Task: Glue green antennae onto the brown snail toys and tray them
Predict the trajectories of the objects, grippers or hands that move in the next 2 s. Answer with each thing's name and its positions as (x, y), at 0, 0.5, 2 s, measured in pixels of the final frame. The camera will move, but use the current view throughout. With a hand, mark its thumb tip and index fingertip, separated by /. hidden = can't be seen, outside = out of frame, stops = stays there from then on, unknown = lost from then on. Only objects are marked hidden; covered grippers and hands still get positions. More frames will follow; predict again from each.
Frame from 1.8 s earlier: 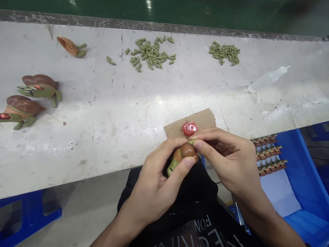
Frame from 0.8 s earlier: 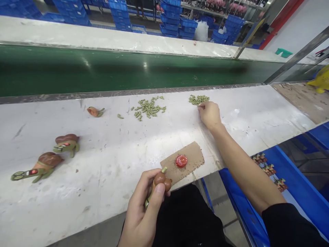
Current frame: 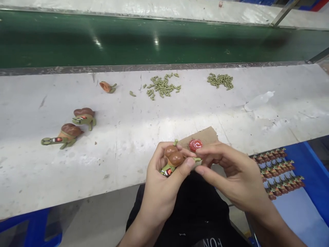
brown and green snail toy: (172, 159) (182, 164) (188, 167)
small green antenna piece: (176, 142) (184, 148) (188, 154)
small green antenna piece: (197, 161) (211, 144) (204, 156)
left hand: (195, 155)/(185, 153) (195, 164)/(187, 158) (203, 170)/(197, 161)
right hand: (195, 165)/(195, 155) (211, 145)/(210, 146) (203, 154)/(202, 154)

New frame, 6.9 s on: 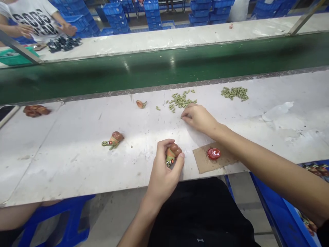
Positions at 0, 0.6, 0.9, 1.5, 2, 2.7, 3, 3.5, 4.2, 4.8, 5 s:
brown and green snail toy: (173, 153) (194, 158) (199, 160) (204, 172) (204, 170) (210, 167) (210, 167) (209, 166) (209, 167) (202, 162) (205, 164)
small green antenna piece: (181, 117) (199, 145) (214, 153) (217, 151) (221, 151) (220, 158) (223, 155) (221, 157) (215, 160) (206, 152) (209, 155)
left hand: (179, 151)/(175, 143) (198, 143)/(201, 151) (213, 154)/(217, 162) (210, 173)/(212, 170) (212, 171)/(211, 167) (217, 166)/(216, 165) (217, 165)/(215, 164) (211, 161)/(216, 163) (216, 167)/(216, 165) (198, 151)/(210, 159) (201, 155)/(213, 163)
right hand: (185, 117)/(181, 120) (203, 144)/(199, 150) (212, 154)/(212, 152) (221, 150)/(216, 154) (224, 150)/(222, 154) (220, 154)/(220, 155) (221, 151)/(222, 154) (221, 156)/(221, 156) (215, 160)/(214, 159) (219, 158)/(215, 154) (214, 163)/(212, 157)

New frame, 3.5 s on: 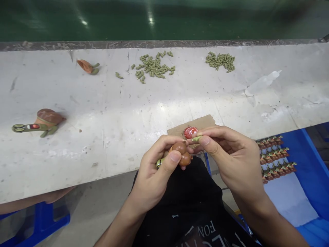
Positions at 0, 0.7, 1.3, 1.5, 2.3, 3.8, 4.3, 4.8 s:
brown and green snail toy: (178, 154) (179, 154) (168, 149) (170, 153) (175, 179) hidden (136, 149) (135, 150)
small green antenna piece: (196, 139) (189, 143) (177, 135) (180, 139) (194, 174) hidden (140, 136) (140, 136)
left hand: (182, 147)/(189, 148) (188, 152)/(190, 150) (163, 134)/(182, 142) (166, 139)/(185, 147) (190, 194)/(199, 169) unknown
right hand: (196, 137)/(196, 138) (189, 143)/(188, 142) (194, 141)/(188, 136) (187, 147)/(184, 140) (196, 153)/(200, 159) (239, 116)/(234, 120) (210, 66)/(214, 69) (213, 95)/(212, 94)

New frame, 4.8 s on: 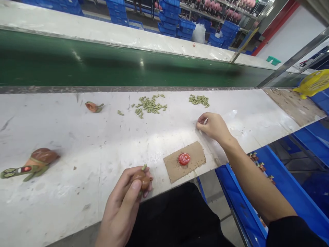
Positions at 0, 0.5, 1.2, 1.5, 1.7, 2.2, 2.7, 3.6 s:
brown and green snail toy: (141, 182) (158, 176) (165, 175) (169, 175) (168, 174) (166, 184) (165, 184) (171, 179)
small green antenna piece: (144, 167) (160, 157) (167, 159) (173, 164) (171, 164) (168, 166) (167, 167) (170, 165)
small green antenna piece: (198, 127) (197, 155) (184, 174) (182, 177) (179, 176) (184, 179) (189, 171) (192, 157)
left hand: (142, 174)/(145, 174) (179, 172)/(163, 167) (185, 173)/(177, 171) (186, 177)/(179, 180) (184, 176)/(176, 179) (185, 175)/(172, 173) (182, 180)/(168, 173) (182, 178)/(180, 177)
right hand: (199, 126)/(198, 125) (195, 151)/(199, 154) (197, 169)/(196, 168) (188, 178)/(198, 192) (189, 171)/(195, 190) (180, 184)/(184, 181) (188, 168)/(189, 168) (194, 157)/(191, 159)

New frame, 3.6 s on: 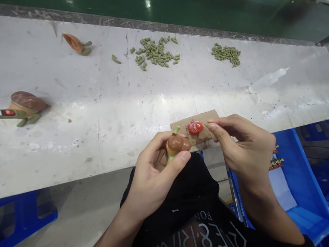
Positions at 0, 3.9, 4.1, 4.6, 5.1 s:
brown and green snail toy: (25, 107) (16, 108) (51, 115) (139, 146) (164, 144)
left hand: (191, 147)/(188, 145) (40, 109)/(23, 101) (59, 116)/(50, 108) (149, 145)/(141, 133) (168, 121)/(180, 128)
right hand: (208, 125)/(206, 127) (244, 105)/(241, 99) (193, 75)/(185, 67) (176, 66)/(171, 70) (178, 86)/(179, 90)

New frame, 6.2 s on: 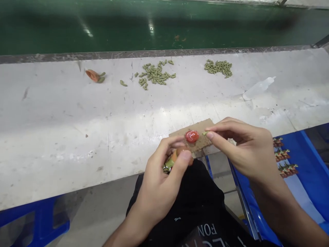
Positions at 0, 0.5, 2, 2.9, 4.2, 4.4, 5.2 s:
brown and green snail toy: (178, 158) (186, 155) (170, 142) (160, 144) (174, 149) (169, 149) (178, 149)
small green antenna piece: (205, 133) (197, 133) (171, 129) (160, 130) (178, 133) (169, 135) (180, 134)
small green antenna piece: hidden hidden hidden hidden (201, 134) (197, 133) (196, 142)
left hand: (187, 148)/(190, 144) (190, 154)/(192, 150) (169, 138)/(168, 136) (155, 136)/(159, 140) (185, 150)/(184, 147) (174, 150)/(176, 153) (189, 147)/(192, 148)
right hand: (204, 135)/(202, 136) (200, 134)/(193, 141) (209, 87)/(203, 80) (215, 83)/(210, 82) (201, 136)/(198, 136) (199, 134)/(193, 135) (196, 140)/(194, 139)

